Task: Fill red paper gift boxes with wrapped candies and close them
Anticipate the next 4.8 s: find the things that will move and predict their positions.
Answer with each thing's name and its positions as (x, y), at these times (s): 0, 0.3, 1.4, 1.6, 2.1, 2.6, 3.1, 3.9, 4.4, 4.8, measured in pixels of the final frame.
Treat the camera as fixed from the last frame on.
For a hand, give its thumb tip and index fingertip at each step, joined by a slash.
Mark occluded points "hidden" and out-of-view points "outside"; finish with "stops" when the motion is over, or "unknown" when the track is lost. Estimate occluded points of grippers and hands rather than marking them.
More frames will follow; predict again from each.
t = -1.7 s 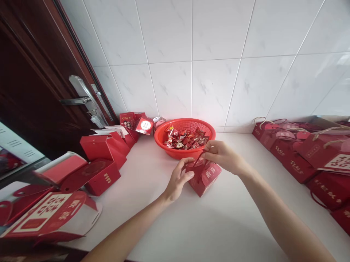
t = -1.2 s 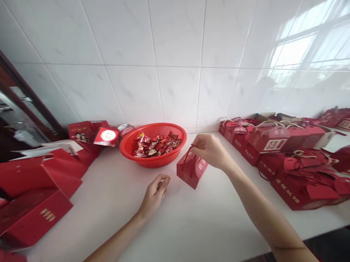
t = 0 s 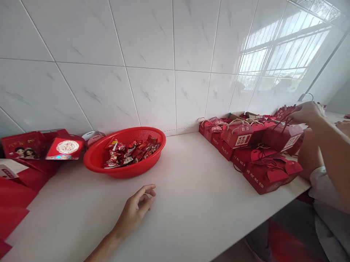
red gift box with red cord handles: (263, 145) (281, 140) hidden hidden hidden hidden hidden hidden hidden hidden
red gift box with white lining and red cord handles: hidden hidden hidden hidden outside outside (145, 212) (135, 201) stops
left hand: (154, 196)/(155, 189) (154, 197)/(156, 191) (133, 207)/(143, 203) (49, 228)/(63, 215) unknown

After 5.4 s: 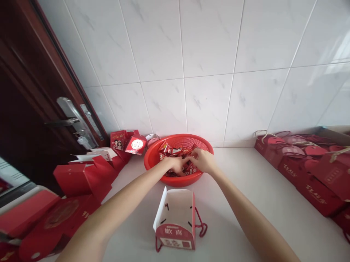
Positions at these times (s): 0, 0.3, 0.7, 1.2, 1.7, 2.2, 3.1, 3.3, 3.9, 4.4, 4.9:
small red and white wrapped candy: hidden hidden hidden hidden hidden (195, 152) (193, 146) (198, 139) (196, 146) (193, 148) (195, 146)
yellow wrapped candy: hidden hidden hidden hidden hidden hidden hidden hidden (184, 160) (185, 153) (188, 148)
left hand: (183, 179)/(190, 164) (185, 175)/(192, 165) (186, 167)/(195, 160) (185, 155)/(190, 148) (179, 154)/(182, 151) (176, 168)/(183, 163) (186, 160)/(188, 157) (181, 173)/(183, 170) (185, 153)/(189, 152) (184, 144)/(187, 142) (179, 151)/(179, 155)
right hand: (191, 157)/(191, 158) (191, 157)/(192, 157) (197, 154)/(193, 150) (197, 156)/(192, 152) (195, 157)/(192, 153) (198, 156)/(192, 152) (192, 149)/(197, 149) (195, 144)/(198, 143) (192, 144)/(192, 146) (188, 148)/(188, 149) (190, 146)/(191, 148)

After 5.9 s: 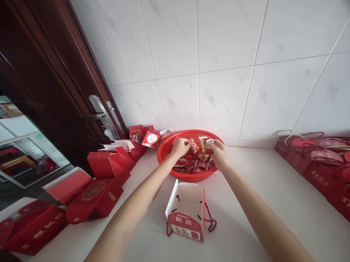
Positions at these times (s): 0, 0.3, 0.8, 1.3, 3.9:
left hand: (190, 144)/(191, 148) (191, 143)/(193, 144) (195, 140)/(194, 136) (200, 145)/(199, 136) (191, 153)/(189, 152)

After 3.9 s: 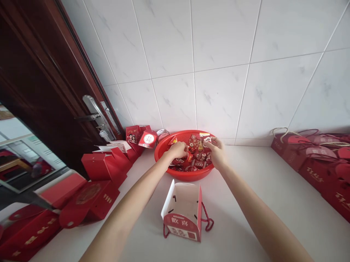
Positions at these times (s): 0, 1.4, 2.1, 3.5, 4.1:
small red and white wrapped candy: (207, 140) (205, 138) (190, 148) (189, 156) (181, 163)
yellow wrapped candy: (202, 140) (200, 139) (182, 149) (181, 169) (178, 174)
large red patterned snack packet: (194, 142) (190, 142) (167, 155) (163, 164) (160, 166)
small red wrapped candy with gold mark: (189, 156) (177, 209) stops
left hand: (188, 152)/(186, 152) (179, 184)/(183, 184) (173, 141)/(177, 141) (177, 159)/(185, 160) (177, 162)/(182, 151)
right hand: (203, 140)/(207, 139) (201, 138)/(206, 138) (186, 151)/(189, 147) (186, 158)/(191, 152) (176, 168)/(180, 156)

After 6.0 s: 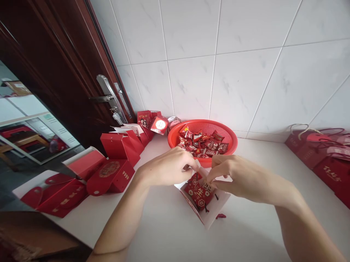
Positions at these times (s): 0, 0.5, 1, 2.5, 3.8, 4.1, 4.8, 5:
red gift box with white lining and red cord handles: (202, 196) (209, 193) (205, 203) (207, 206) (207, 191) (205, 189) (210, 192) (210, 193)
large red patterned snack packet: (200, 192) (200, 192) (202, 194) hidden (207, 187) (207, 187) hidden hidden
left hand: (195, 171)/(204, 181) (194, 172)/(204, 181) (192, 180)/(186, 186) (192, 182)/(189, 191) (196, 186)/(195, 182) unknown
right hand: (215, 181)/(216, 193) (221, 172)/(228, 185) (215, 193)/(213, 205) (213, 205)/(212, 209) (222, 191)/(203, 185) (222, 184)/(210, 176) (218, 179)/(219, 167) (219, 178)/(216, 164)

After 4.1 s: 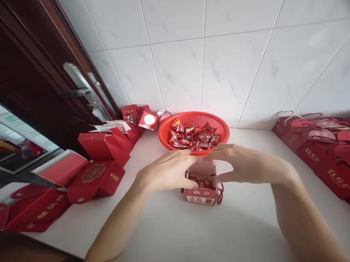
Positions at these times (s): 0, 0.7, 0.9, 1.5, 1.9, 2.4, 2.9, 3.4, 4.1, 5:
red gift box with white lining and red cord handles: (201, 185) (204, 186) (204, 185) (203, 185) (203, 184) (202, 185) (204, 186) (203, 186) (203, 191) (229, 189)
right hand: (217, 176)/(204, 169) (213, 172)/(213, 160) (213, 170)/(210, 157) (211, 173)/(203, 174) (210, 180)/(207, 181) (216, 183)/(210, 187) (210, 178)/(206, 163) (219, 169)/(221, 169) (224, 173)/(226, 175) (226, 169)/(228, 171)

